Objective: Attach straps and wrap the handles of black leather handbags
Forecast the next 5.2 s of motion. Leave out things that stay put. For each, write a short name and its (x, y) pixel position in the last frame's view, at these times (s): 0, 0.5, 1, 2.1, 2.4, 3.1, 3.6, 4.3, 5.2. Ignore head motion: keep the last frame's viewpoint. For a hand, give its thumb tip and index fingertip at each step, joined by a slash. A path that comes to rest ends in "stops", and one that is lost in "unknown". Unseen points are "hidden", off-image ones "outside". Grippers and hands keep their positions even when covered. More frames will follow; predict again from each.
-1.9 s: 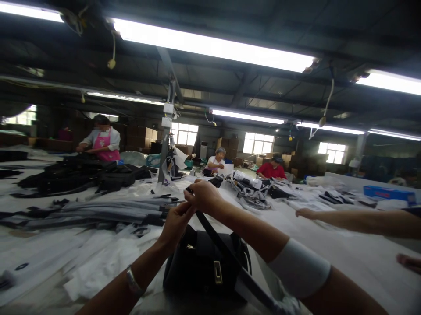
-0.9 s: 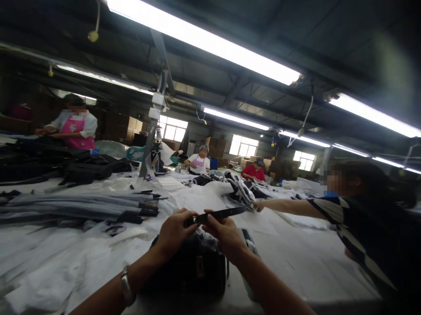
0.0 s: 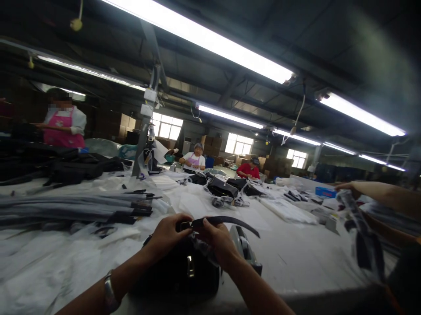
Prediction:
black strap with plastic wrap: (205, 234) (201, 236) (202, 236) (201, 234) (196, 233) (202, 239) (201, 237) (190, 226) (193, 223)
left hand: (193, 229)/(195, 223) (194, 226)/(194, 224) (195, 228)/(193, 226) (190, 228)/(189, 222) (181, 232)/(184, 221) (185, 230)/(184, 220) (176, 217)/(173, 210) (117, 215)/(112, 213) (140, 188)/(136, 186)
right hand: (205, 219)/(202, 220) (209, 222)/(208, 225) (210, 221)/(207, 224) (246, 180)/(245, 177) (230, 180)/(228, 190) (196, 214)/(202, 222) (180, 225)/(182, 219) (190, 221)/(188, 220) (162, 194)/(156, 188)

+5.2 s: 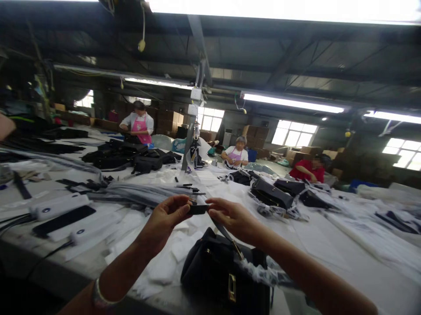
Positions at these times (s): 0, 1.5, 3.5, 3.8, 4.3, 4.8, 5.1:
black leather handbag: (222, 276) (219, 280) (229, 280) (229, 282) (217, 287) (218, 291) (209, 286)
black strap with plastic wrap: (247, 262) (215, 233) (251, 262) (257, 281) (248, 285) (253, 289) (246, 289)
left hand: (191, 206)/(187, 200) (228, 246)/(227, 238) unknown
right hand: (210, 214)/(204, 203) (225, 240)/(219, 228) (261, 178)/(252, 181) (233, 219)/(234, 234) (226, 245)/(230, 260) (221, 247)/(229, 262) (220, 250)/(227, 263)

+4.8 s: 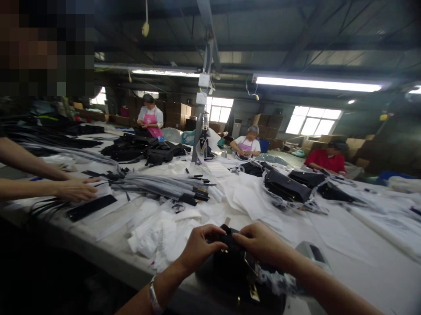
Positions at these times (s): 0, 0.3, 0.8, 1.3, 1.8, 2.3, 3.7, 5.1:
black leather handbag: (237, 280) (227, 274) (220, 274) (218, 277) (228, 275) (234, 277) (260, 289) (280, 280)
black strap with plastic wrap: (271, 280) (264, 279) (253, 274) (260, 275) (267, 278) (266, 282) (259, 249) (276, 240)
left hand: (228, 246)/(227, 235) (230, 251)/(228, 238) (231, 258)/(229, 242) (233, 259)/(230, 242) (230, 255)/(228, 240) (223, 239)/(221, 233) (250, 252)/(259, 253) (258, 241)/(251, 247)
right hand: (237, 237)/(245, 252) (235, 239)/(243, 253) (229, 245)/(239, 258) (226, 245)/(236, 259) (231, 237)/(239, 251) (222, 251)/(226, 242) (270, 262)/(259, 247) (286, 236)/(273, 229)

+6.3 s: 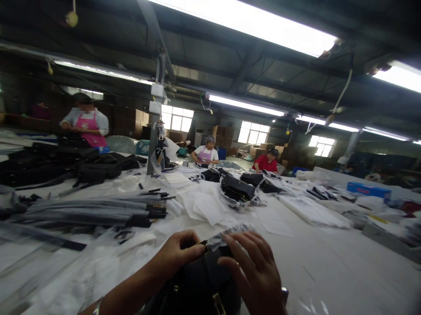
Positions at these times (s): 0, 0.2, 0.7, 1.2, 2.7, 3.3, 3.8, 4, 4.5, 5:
black leather handbag: (201, 284) (199, 285) (213, 286) (219, 290) (216, 291) (216, 290) (216, 290) (216, 288) (213, 287) (216, 283)
black strap with plastic wrap: (227, 233) (232, 230) (233, 221) (235, 220) (225, 211) (226, 212) (226, 212) (227, 211) (230, 210) (229, 217)
left hand: (208, 246)/(199, 253) (208, 245)/(202, 253) (206, 218)/(209, 225) (223, 235)/(216, 249) (211, 237)/(207, 227) (201, 230)/(203, 219) (200, 228)/(202, 242) (199, 238)/(199, 226) (189, 250)/(195, 251) (204, 244)/(206, 235)
right hand: (227, 260)/(223, 245) (214, 270)/(209, 256) (203, 247)/(189, 247) (211, 242)/(190, 255) (192, 254)/(182, 254) (190, 257)/(180, 256) (191, 257)/(181, 264) (195, 255)/(183, 257) (198, 255)/(187, 257) (181, 279)/(178, 266)

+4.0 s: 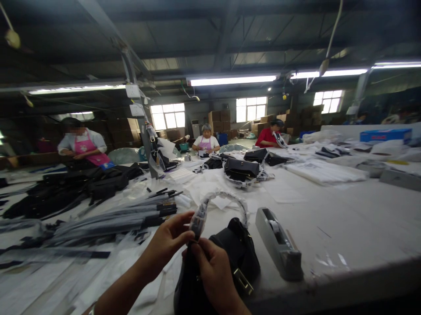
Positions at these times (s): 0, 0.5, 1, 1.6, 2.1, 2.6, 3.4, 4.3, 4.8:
black leather handbag: (220, 267) (219, 266) (221, 262) (213, 272) (216, 273) (216, 270) (216, 271) (202, 284) (203, 286)
black strap with plastic wrap: (221, 194) (224, 192) (225, 199) (220, 200) (217, 204) (219, 203) (203, 197) (203, 214) (204, 216)
left hand: (195, 226)/(197, 214) (190, 239)/(196, 238) (202, 230)/(206, 221) (191, 248)/(197, 239) (184, 258)/(191, 251) (187, 258)/(185, 241) (179, 249)/(184, 236) (174, 269)/(178, 264) (176, 274)/(182, 266)
right hand: (195, 242)/(186, 246) (199, 241)/(190, 245) (188, 266)/(183, 254) (199, 232)/(198, 221) (181, 253)/(181, 239) (246, 227)/(248, 218) (242, 225)/(242, 222) (187, 271)/(181, 262) (180, 270)/(186, 268)

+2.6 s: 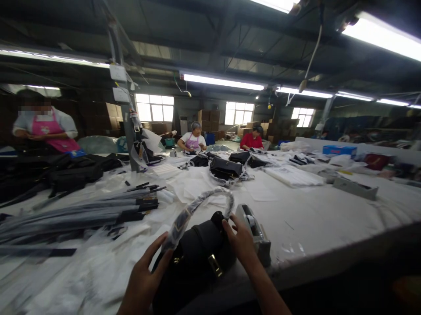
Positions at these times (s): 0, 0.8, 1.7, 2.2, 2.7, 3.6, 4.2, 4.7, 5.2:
black leather handbag: (196, 260) (199, 256) (194, 261) (195, 262) (196, 262) (197, 265) (192, 269) (190, 264) (189, 265)
black strap with plastic wrap: (204, 197) (191, 187) (198, 198) (199, 199) (203, 201) (205, 205) (207, 203) (192, 193) (190, 199)
left hand: (169, 249)/(166, 234) (161, 239)/(167, 227) (154, 260)/(158, 255) (155, 264)/(162, 257) (160, 260)/(164, 255) (159, 272)/(161, 265) (171, 243)/(174, 220) (169, 232)/(165, 216) (171, 238)/(165, 221)
right hand: (227, 220)/(229, 212) (223, 218)/(223, 216) (167, 261)/(161, 253) (160, 260)/(166, 259) (163, 263)/(167, 254) (163, 272)/(165, 267) (228, 239)/(229, 234) (223, 206)/(220, 207) (225, 215)/(226, 203)

